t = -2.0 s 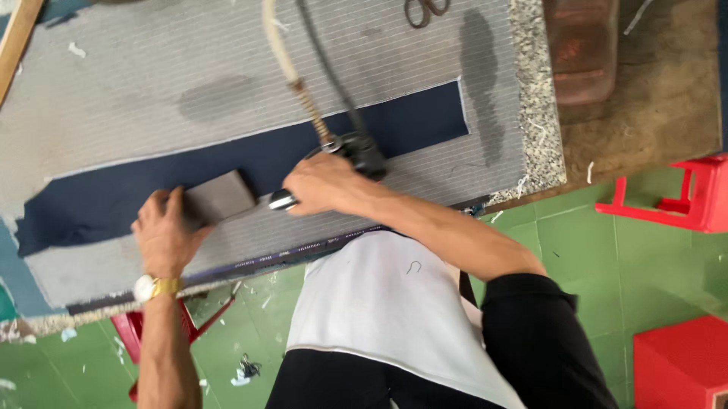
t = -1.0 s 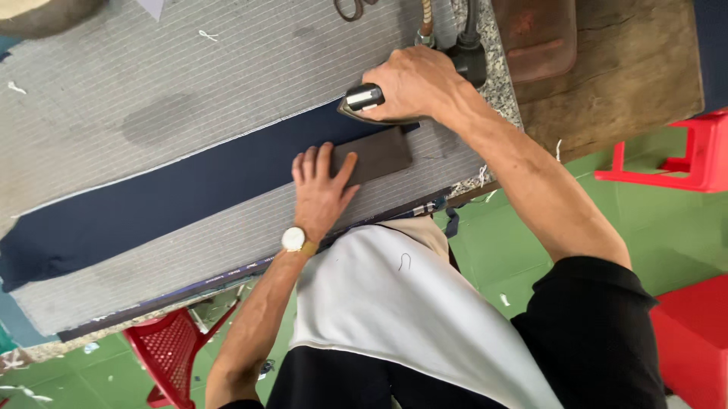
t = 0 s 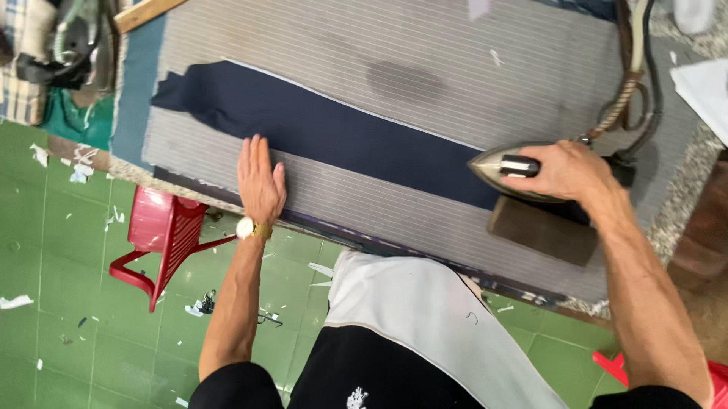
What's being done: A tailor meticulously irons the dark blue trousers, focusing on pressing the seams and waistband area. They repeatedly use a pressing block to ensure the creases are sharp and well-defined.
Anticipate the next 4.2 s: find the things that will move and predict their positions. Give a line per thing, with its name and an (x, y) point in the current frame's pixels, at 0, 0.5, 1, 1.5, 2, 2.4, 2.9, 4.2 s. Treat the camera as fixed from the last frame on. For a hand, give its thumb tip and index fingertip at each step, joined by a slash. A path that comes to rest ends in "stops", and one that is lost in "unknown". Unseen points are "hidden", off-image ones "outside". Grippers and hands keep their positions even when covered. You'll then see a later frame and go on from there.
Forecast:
steam iron: (540, 176) (335, 114) (280, 100) (453, 141) (640, 197) (689, 222) (675, 234) (285, 142)
dark rectangular pressing block: (543, 231) (543, 231) (543, 231) (543, 231) (543, 231) (543, 231) (548, 233) (163, 176)
left hand: (278, 163)/(264, 140) (269, 152)/(253, 132) (253, 178)/(248, 170) (318, 183)/(313, 172) (374, 208)/(369, 197) (386, 212)/(381, 200) (516, 247)/(530, 201) (175, 206)/(163, 175)
right hand: (505, 181)/(517, 171) (274, 130)/(289, 119) (219, 109)/(239, 96) (399, 161)/(412, 150) (603, 191)/(617, 184) (665, 208)/(678, 211) (668, 213)/(681, 221) (221, 137)/(252, 131)

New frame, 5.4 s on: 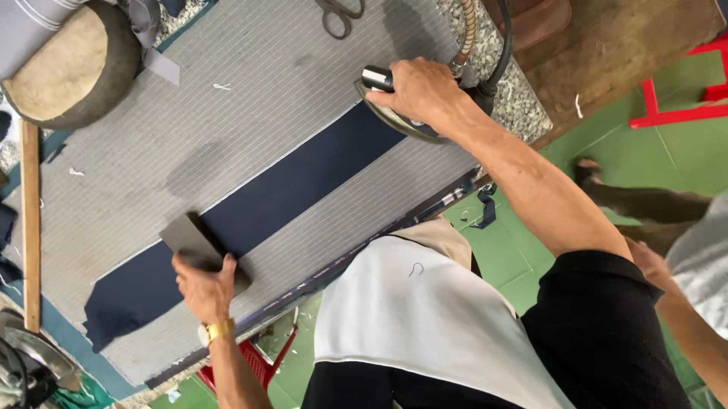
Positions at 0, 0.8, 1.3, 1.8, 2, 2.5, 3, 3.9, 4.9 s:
steam iron: (421, 106) (501, 52) outside outside stops
dark rectangular pressing block: (202, 252) (401, 68) (382, 79) (224, 133) (224, 133) (224, 133) (224, 133) (224, 133) hidden
long navy trouser panel: (262, 207) (262, 207) (262, 207) (262, 207) (262, 207) (239, 215) (315, 215) (526, 222) outside
left hand: (230, 258)/(177, 254) (437, 103)/(393, 59) (404, 114)/(375, 68) (298, 180)/(294, 168) (349, 212)/(353, 205) (282, 241)/(293, 228) (222, 247)/(238, 228) (443, 128)/(421, 151) outside
right hand: (371, 95)/(397, 94) (463, 14)/(501, 25) outside (437, 63)/(434, 47) (376, 110)/(370, 89) (364, 128)/(369, 125) (496, 207)/(489, 201) (699, 309)/(687, 313) outside

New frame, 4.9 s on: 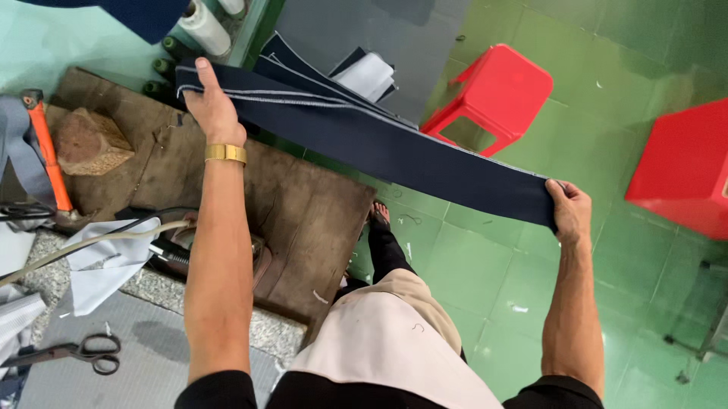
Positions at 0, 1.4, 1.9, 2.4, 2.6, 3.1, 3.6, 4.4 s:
long navy trouser panel: (381, 145) (342, 152) (348, 136) (335, 123) (344, 121) (343, 106) (323, 97) (332, 107)
stack of navy trouser panels: (298, 70) (298, 70) (298, 70) (294, 61) (296, 68) (300, 51) (317, 64) (322, 68)
bundle of white and navy pocket pieces: (366, 76) (371, 100) (364, 15) (376, 98) (381, 103) (381, 103) (383, 94) (386, 82)
left hand: (198, 63)/(187, 91) (359, 108)/(350, 97) (366, 22)/(352, 23) (373, 94)/(355, 91) (353, 125)/(339, 113) (337, 110)/(324, 86) (339, 131)/(326, 118) (358, 131)/(341, 143)
right hand: (549, 180)/(547, 183) (423, 160)/(417, 165) (441, 154)/(439, 152) (489, 141)/(489, 146) (513, 134)/(525, 142) (507, 92)/(517, 91) (358, 109)/(364, 95) (389, 120)/(410, 115)

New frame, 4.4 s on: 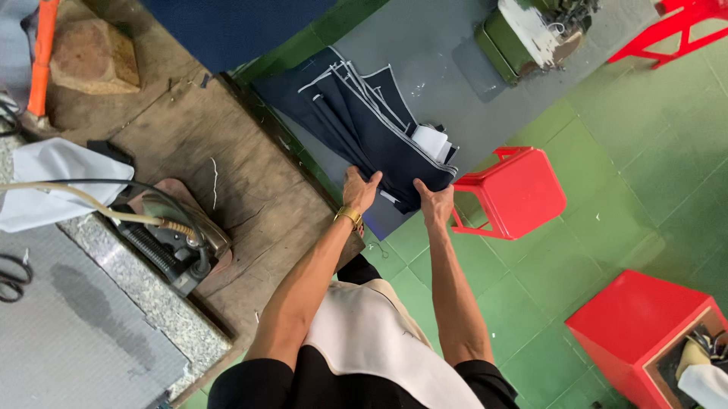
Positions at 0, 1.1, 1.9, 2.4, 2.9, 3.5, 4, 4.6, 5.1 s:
long navy trouser panel: (370, 136) outside outside outside outside stops
stack of navy trouser panels: (381, 102) outside outside outside outside outside stops
bundle of white and navy pocket pieces: (432, 143) outside outside outside outside stops
left hand: (381, 172)/(359, 171) outside/(96, 388) outside outside outside outside outside outside unknown
right hand: (415, 181)/(436, 184) outside outside outside outside outside (75, 401)/(85, 390) (118, 400)/(128, 393) (80, 403)/(99, 397)

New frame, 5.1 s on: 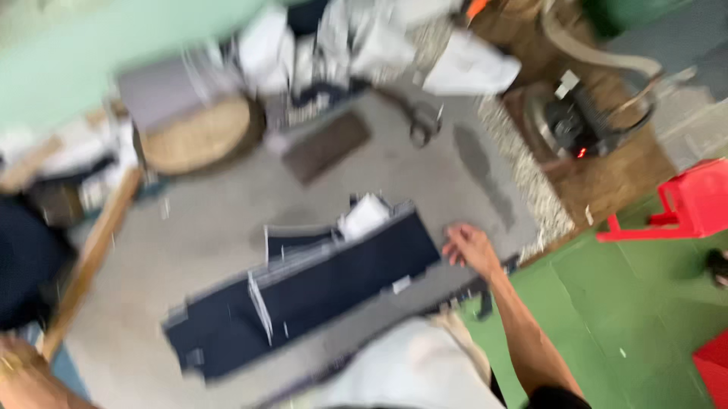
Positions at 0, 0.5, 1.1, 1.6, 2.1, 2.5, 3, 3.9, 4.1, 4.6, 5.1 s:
long navy trouser panel: (313, 293) (313, 293) (313, 293) (313, 293) (313, 293) (311, 292) (310, 294) (327, 280) (340, 284) (365, 261) (359, 242)
stack of navy trouser panels: (298, 244) (298, 244) (298, 244) (298, 244) (298, 244) (298, 244) (298, 244) (298, 244) (285, 248) (291, 238) (288, 223)
navy fabric piece with pocket: (24, 290) outside (273, 323) (328, 266) (324, 267) (324, 267) (324, 267) (341, 252) (349, 263) hidden hidden
right hand: (449, 230)/(446, 236) (445, 225)/(441, 228) (448, 229)/(443, 230) (450, 227)/(444, 228) (448, 226)/(443, 227) (450, 225)/(445, 225) (450, 224)/(446, 226) (451, 220)/(445, 222) (450, 216)/(446, 216) (454, 217)/(448, 219) (422, 220)/(425, 210)

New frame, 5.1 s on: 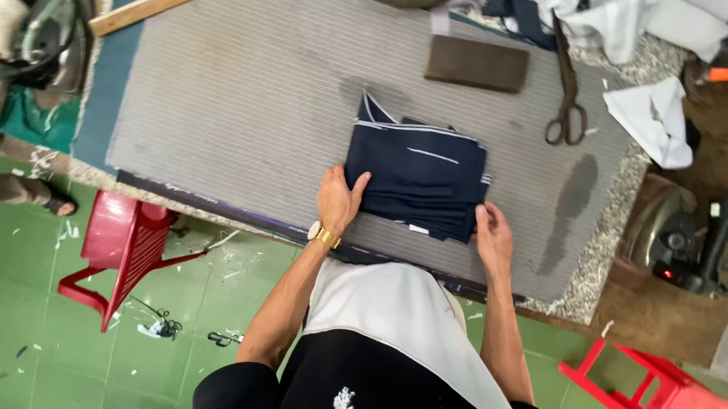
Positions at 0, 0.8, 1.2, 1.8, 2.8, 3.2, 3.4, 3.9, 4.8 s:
long navy trouser panel: (416, 176) (437, 188) (435, 190) (417, 199) outside outside stops
left hand: (367, 173)/(344, 165) (453, 247)/(450, 222) (409, 187)/(392, 170) (387, 201)/(407, 200) outside outside (366, 63)/(365, 46) (404, 200)/(409, 174) (414, 204)/(421, 177)
right hand: (478, 208)/(484, 206) (472, 221)/(446, 213) (455, 202)/(459, 213) (433, 210)/(429, 192) (461, 200)/(479, 187) (463, 200)/(480, 186) (462, 200)/(480, 187) (466, 198)/(484, 184) (614, 162)/(629, 146)

